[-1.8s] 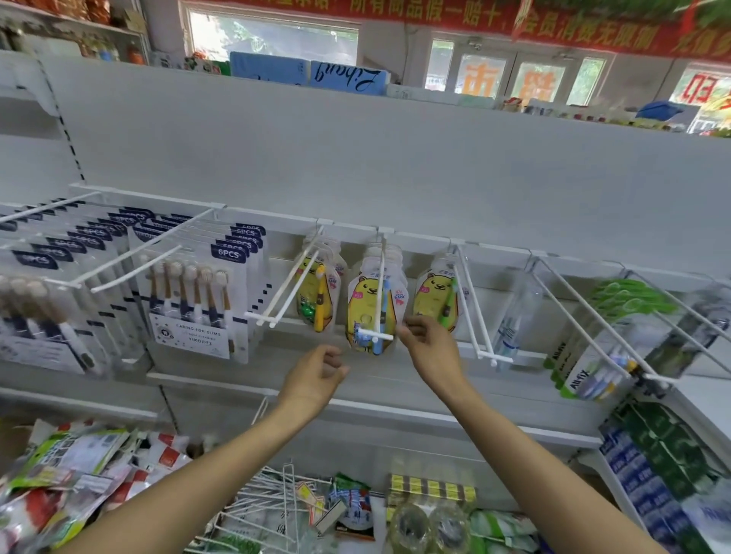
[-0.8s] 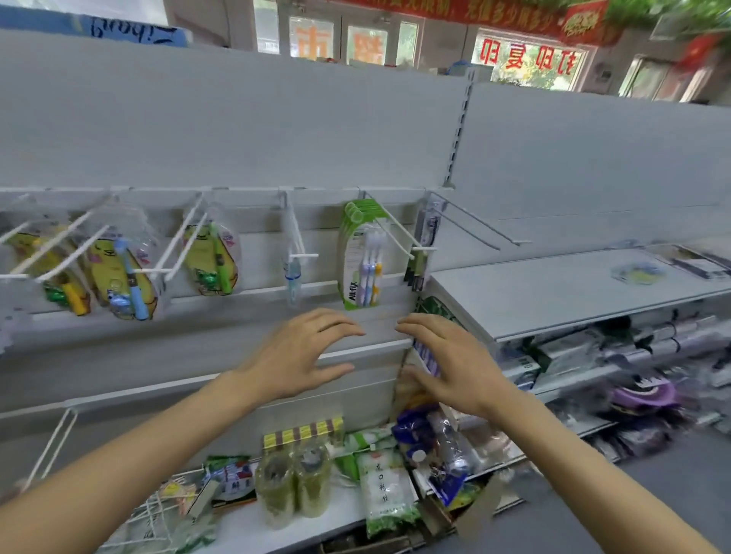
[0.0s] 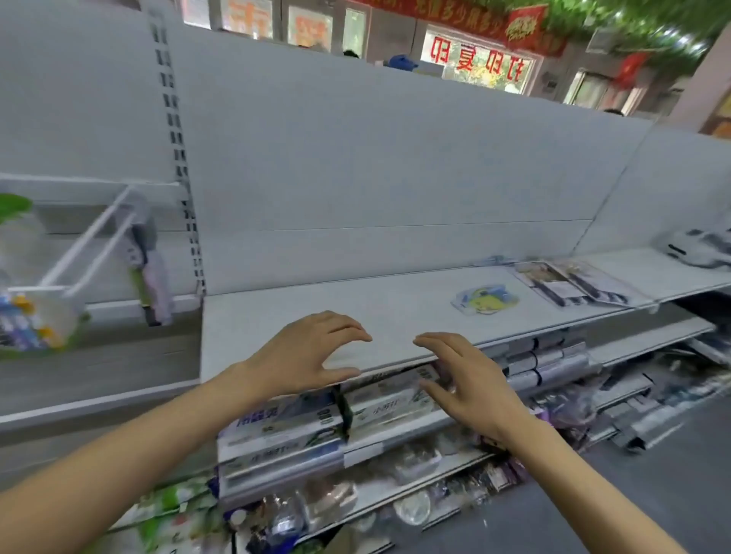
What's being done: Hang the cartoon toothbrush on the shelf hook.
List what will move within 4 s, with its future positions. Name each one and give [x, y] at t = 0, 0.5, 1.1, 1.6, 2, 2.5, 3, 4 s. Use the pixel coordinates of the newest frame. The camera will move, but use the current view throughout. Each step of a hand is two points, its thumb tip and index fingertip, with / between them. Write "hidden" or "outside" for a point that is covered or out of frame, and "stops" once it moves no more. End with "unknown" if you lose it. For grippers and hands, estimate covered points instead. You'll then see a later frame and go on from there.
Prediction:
slim blue toothbrush in clear packaging: [493, 262] [493, 262] [496, 258] [484, 265] [473, 245] [380, 285] [187, 379] outside
yellow cartoon pack with blue toothbrush: [485, 300] [485, 300] [498, 290] [481, 272] [471, 277] [368, 341] [82, 514] outside
left hand: [362, 366]/[370, 336] [468, 304]/[469, 283] [493, 298]/[478, 279] [471, 276]/[457, 259] [461, 275]/[441, 265] [350, 315]/[342, 304] [25, 487]/[26, 449] outside
right hand: [420, 378]/[417, 340] [516, 312]/[513, 287] [510, 269]/[504, 253] [504, 274]/[498, 264] [490, 244]/[481, 241] [410, 301]/[395, 279] [232, 402]/[200, 377] outside

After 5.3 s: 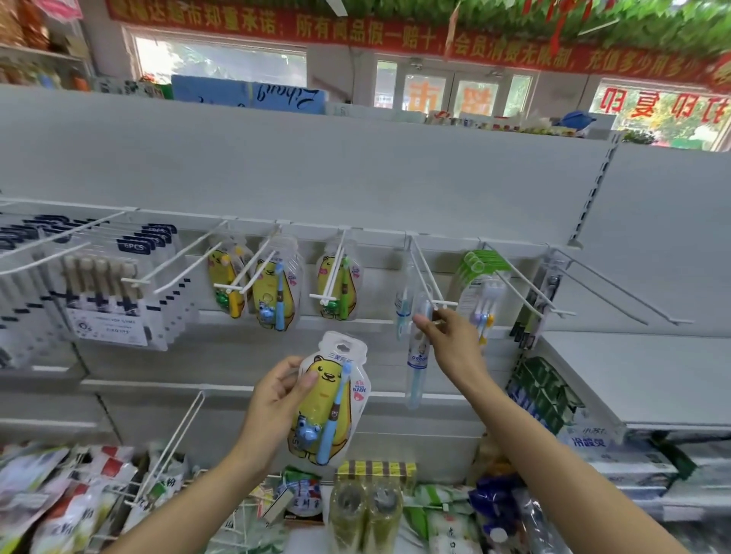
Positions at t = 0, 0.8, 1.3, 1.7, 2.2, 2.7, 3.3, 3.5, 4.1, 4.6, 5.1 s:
slim blue toothbrush in clear packaging: [418, 353] [400, 313] [404, 306] stops
yellow cartoon pack with blue toothbrush: [328, 400] [281, 384] [263, 372] [236, 388] [232, 370] [236, 352] [245, 346] [252, 333] [268, 299] [271, 296] [273, 292]
left hand: [315, 374]/[320, 371] [268, 359]/[271, 358] [248, 346]/[252, 345] [219, 355]/[227, 353] [215, 396]/[220, 381] [223, 405]/[221, 388] [237, 393]/[235, 386] [242, 381]/[241, 371] [260, 335]/[258, 328] [265, 334]/[264, 335] [264, 353]/[264, 342]
right hand: [417, 314]/[417, 320] [397, 282]/[409, 294] [378, 331]/[384, 331] [273, 368]/[261, 363] [260, 347]/[252, 350] [265, 329]/[255, 331] [262, 317]/[259, 325] [272, 303]/[273, 314] [287, 276]/[287, 289] [286, 272]/[290, 287] [311, 311]/[313, 301]

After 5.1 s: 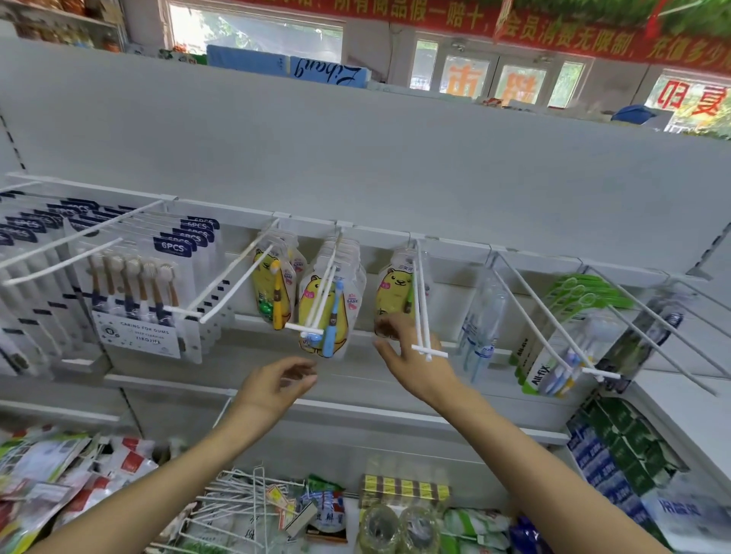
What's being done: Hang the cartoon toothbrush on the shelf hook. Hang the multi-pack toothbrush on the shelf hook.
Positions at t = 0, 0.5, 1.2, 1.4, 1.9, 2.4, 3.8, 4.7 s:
left hand: [315, 381]/[315, 366] [361, 392]/[371, 361] [471, 436]/[489, 396] [537, 459]/[554, 421] outside outside outside outside
right hand: [378, 339]/[378, 325] [418, 395]/[414, 356] [541, 472]/[549, 412] [616, 497]/[621, 437] outside outside outside outside

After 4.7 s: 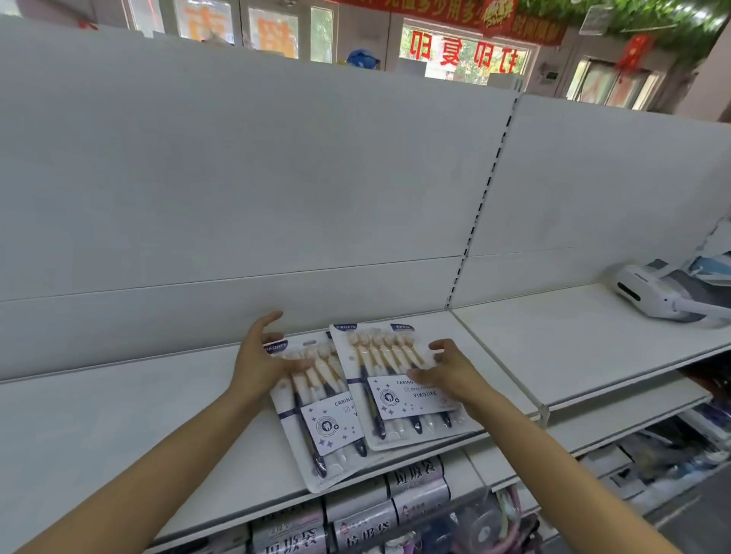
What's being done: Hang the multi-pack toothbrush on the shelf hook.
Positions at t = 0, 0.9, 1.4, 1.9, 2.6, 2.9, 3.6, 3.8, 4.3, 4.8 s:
white and navy six-pack of toothbrushes: [316, 406] outside hidden hidden hidden hidden hidden hidden hidden hidden
white and navy six-pack of toothbrushes: [396, 380] [135, 400] outside hidden hidden hidden hidden hidden hidden hidden
left hand: [313, 365]/[285, 313] outside unknown
right hand: [401, 373]/[427, 349] [171, 373]/[180, 342] outside unknown

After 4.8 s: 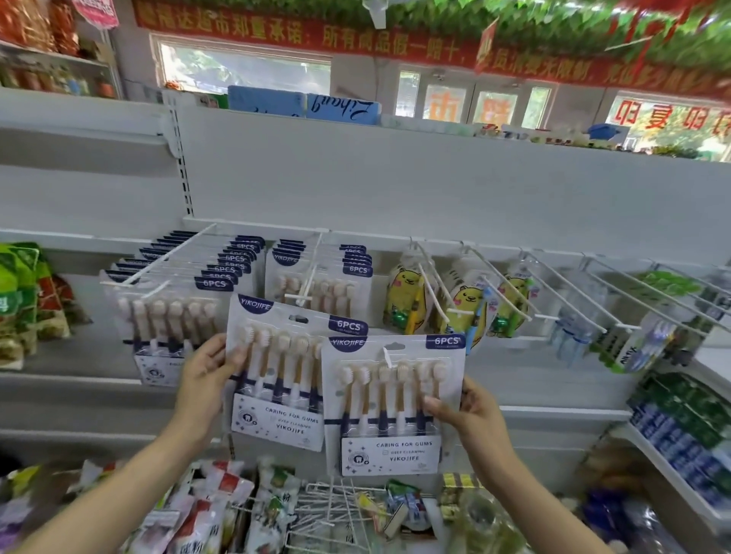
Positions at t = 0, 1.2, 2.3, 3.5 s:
white and navy six-pack of toothbrushes: [283, 374] [315, 312] [311, 274] [311, 274]
white and navy six-pack of toothbrushes: [391, 406] [395, 397] [309, 364] [318, 328]
left hand: [244, 351]/[249, 334] [286, 311]/[257, 298] [264, 403]/[249, 371] [280, 361]/[268, 358]
right hand: [425, 403]/[425, 381] [428, 397]/[427, 379] [347, 357]/[342, 346] [348, 322]/[348, 327]

